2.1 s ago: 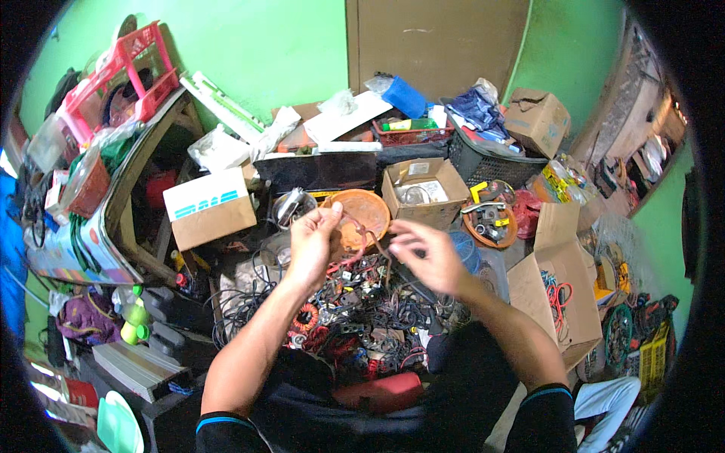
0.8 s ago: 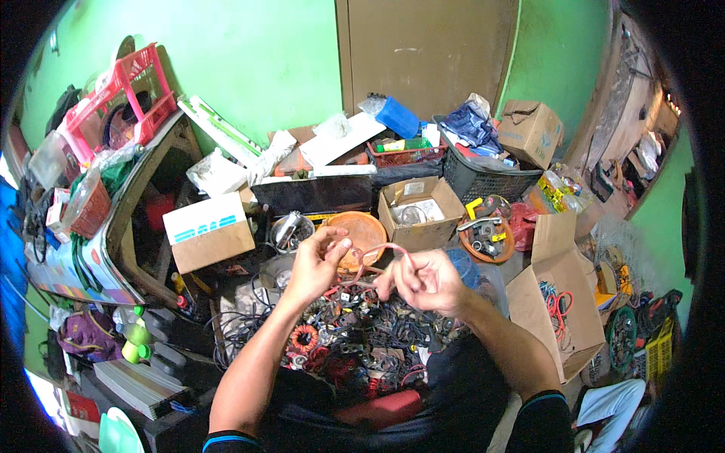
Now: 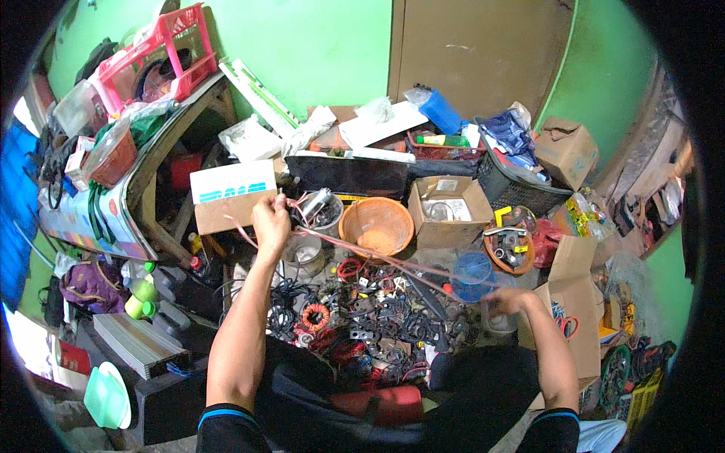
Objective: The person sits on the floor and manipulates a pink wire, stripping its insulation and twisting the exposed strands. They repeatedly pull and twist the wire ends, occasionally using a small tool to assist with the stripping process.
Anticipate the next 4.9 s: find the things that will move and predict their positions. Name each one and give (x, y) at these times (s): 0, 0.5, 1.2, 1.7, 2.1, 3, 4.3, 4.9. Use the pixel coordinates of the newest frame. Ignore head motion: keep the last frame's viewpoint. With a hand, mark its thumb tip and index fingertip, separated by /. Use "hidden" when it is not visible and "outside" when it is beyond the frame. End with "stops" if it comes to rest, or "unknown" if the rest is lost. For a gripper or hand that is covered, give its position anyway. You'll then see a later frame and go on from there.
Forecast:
pink wire: (362, 251) (388, 244) (361, 226) (357, 226) (407, 253) (406, 268) (404, 245) (390, 215)
left hand: (282, 193)/(285, 201) (370, 209)/(369, 217) (268, 202)/(271, 212) (330, 200)/(339, 212) (407, 242)/(403, 238) (376, 212)/(378, 208) (371, 206)/(376, 205) (308, 190)/(312, 189)
right hand: (490, 313)/(479, 300) (386, 270)/(382, 263) (518, 227)/(512, 232) (455, 276)/(454, 260) (416, 267)/(415, 266) (447, 310)/(454, 310) (463, 278)/(459, 259) (553, 209)/(546, 208)

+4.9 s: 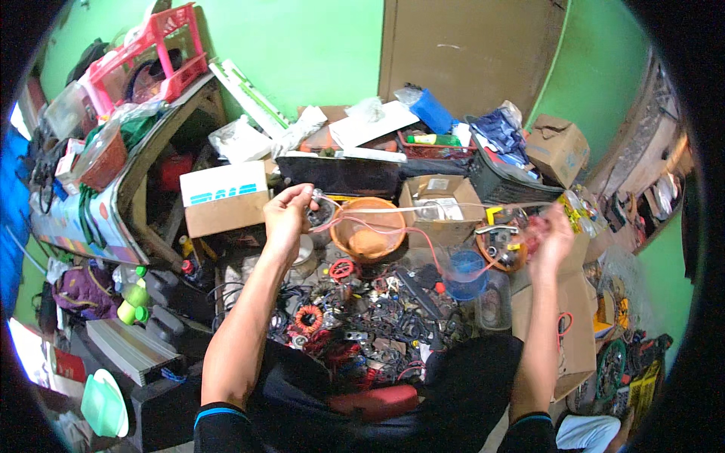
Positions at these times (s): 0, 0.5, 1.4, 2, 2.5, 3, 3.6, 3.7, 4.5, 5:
pink wire: (391, 215) (394, 246) (378, 255) (402, 240) (427, 258) (436, 270) (424, 278) (424, 277) (430, 258) (436, 227)
left hand: (309, 189)/(313, 188) (397, 226)/(399, 226) (276, 186)/(280, 185) (374, 208)/(379, 210) (412, 229)/(416, 231) (428, 251)/(428, 252) (423, 248)/(423, 248) (424, 249)/(424, 248) (419, 242)/(417, 242) (376, 205)/(375, 209)
right hand: (553, 210)/(546, 208) (404, 275)/(408, 249) (544, 289)/(548, 284) (422, 265)/(418, 258) (424, 280)/(419, 254) (460, 261)/(442, 264) (431, 278)/(436, 257) (432, 276)/(437, 255) (440, 275)/(444, 256) (534, 228)/(540, 215)

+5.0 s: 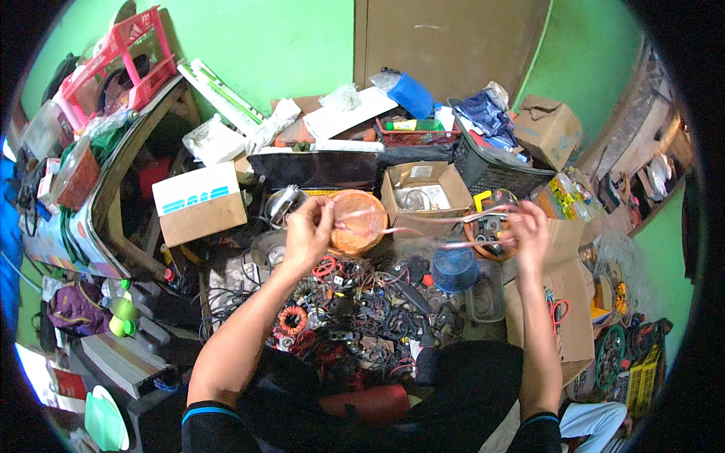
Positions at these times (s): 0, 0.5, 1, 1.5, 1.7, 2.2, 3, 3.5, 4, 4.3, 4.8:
pink wire: (408, 224) (393, 276) (382, 261) (393, 218) (390, 260) (403, 246) (405, 264) (384, 274) (433, 236) (401, 281) (393, 273)
left hand: (340, 204)/(341, 209) (351, 218)/(351, 221) (371, 228)/(370, 227) (265, 207)/(265, 212) (242, 200)/(247, 207) (378, 231)/(380, 229) (382, 266)/(404, 249) (347, 245)/(367, 230) (364, 261)/(382, 250) (366, 262)/(386, 258) (370, 268)/(390, 262)
right hand: (519, 220)/(526, 205) (466, 238)/(461, 233) (416, 265)/(419, 243) (574, 236)/(567, 228) (573, 244)/(576, 238) (404, 258)/(400, 250) (420, 266)/(421, 243) (441, 306)/(434, 306) (521, 224)/(539, 187) (448, 272)/(457, 267) (411, 279)/(412, 256)

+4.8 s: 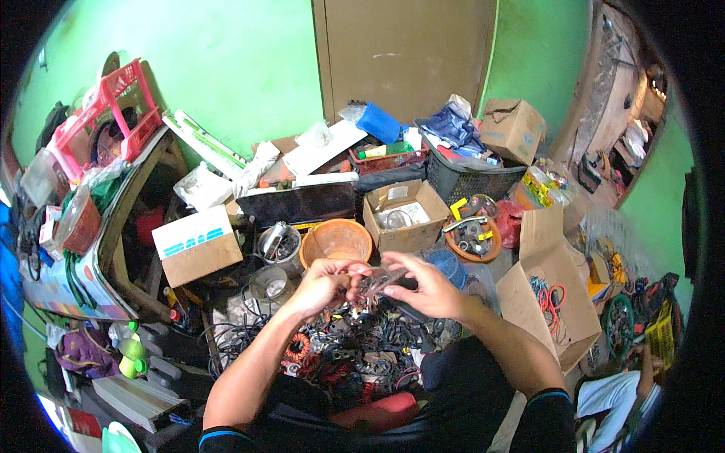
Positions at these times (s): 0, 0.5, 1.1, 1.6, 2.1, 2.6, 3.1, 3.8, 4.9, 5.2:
pink wire: (376, 281) (388, 252) (377, 254) (374, 257) (336, 260) (394, 280) (424, 272) (419, 274) (424, 258) (397, 254)
left hand: (355, 280)/(372, 272) (326, 270)/(341, 257) (327, 266)/(342, 256) (259, 261)/(269, 260) (304, 251)/(316, 242) (402, 287)/(404, 279) (425, 281)/(431, 276) (405, 288)/(418, 272) (418, 268)/(421, 270) (356, 224)/(370, 231)
right hand: (392, 284)/(390, 264) (486, 222)/(496, 202) (482, 213)/(476, 216) (549, 225)/(543, 233) (428, 263)/(428, 237) (413, 289)/(412, 276) (440, 276)/(440, 267) (432, 282)/(439, 270) (445, 256)/(440, 254) (425, 285)/(424, 279)

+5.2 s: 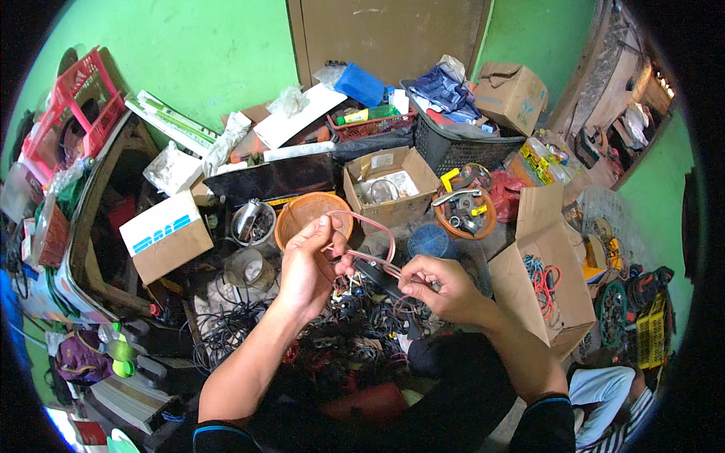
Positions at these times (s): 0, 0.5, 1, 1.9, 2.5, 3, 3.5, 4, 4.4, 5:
pink wire: (374, 251) (363, 255) (382, 256) (387, 266) (391, 245) (364, 283) (344, 268) (382, 307) (386, 291) (355, 240)
left hand: (322, 217)/(340, 224) (294, 199)/(293, 230) (372, 292)/(364, 267) (358, 269)/(370, 258) (355, 241)/(366, 248) (360, 226)/(368, 237) (313, 216)/(326, 217) (395, 271)/(409, 279) (389, 269)/(391, 278) (336, 229)/(343, 245)
right hand: (408, 287)/(407, 280) (420, 264)/(422, 262) (437, 243)/(428, 237) (404, 282)/(414, 281) (424, 264)/(432, 268) (387, 304)/(398, 302) (417, 286)/(417, 284) (411, 283)/(411, 271) (416, 274)/(423, 266) (441, 257)/(443, 249)

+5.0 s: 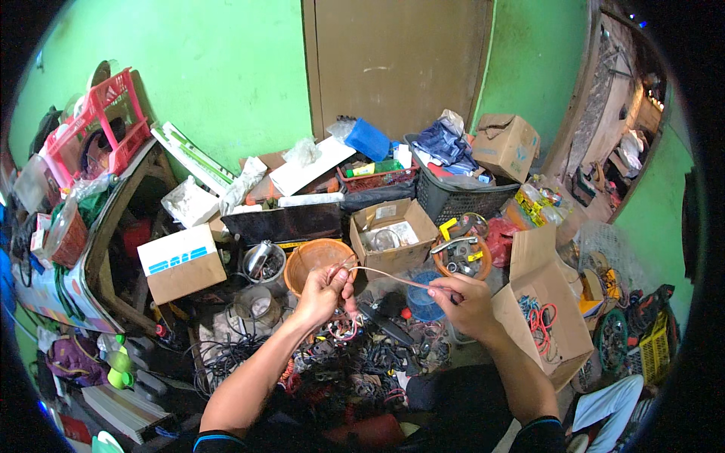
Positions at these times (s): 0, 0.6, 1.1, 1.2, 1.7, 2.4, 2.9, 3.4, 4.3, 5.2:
pink wire: (360, 277) (344, 293) (381, 323) (384, 324) (365, 284) (377, 298) (381, 296) (317, 296) (388, 295) (324, 304)
left hand: (345, 268)/(350, 282) (307, 246)/(325, 264) (389, 302)/(391, 307) (402, 316)/(406, 324) (369, 282)/(361, 287) (380, 309)/(384, 297) (397, 313)/(392, 303) (297, 241)/(312, 257) (406, 304)/(401, 292) (320, 253)/(331, 271)
right hand: (434, 292)/(436, 286) (395, 335)/(388, 323) (395, 335)/(393, 328) (402, 327)/(403, 319) (418, 311)/(419, 306) (397, 324)/(398, 323) (404, 317)/(403, 319) (385, 363)/(378, 356) (403, 327)/(404, 320) (383, 370)/(381, 365)

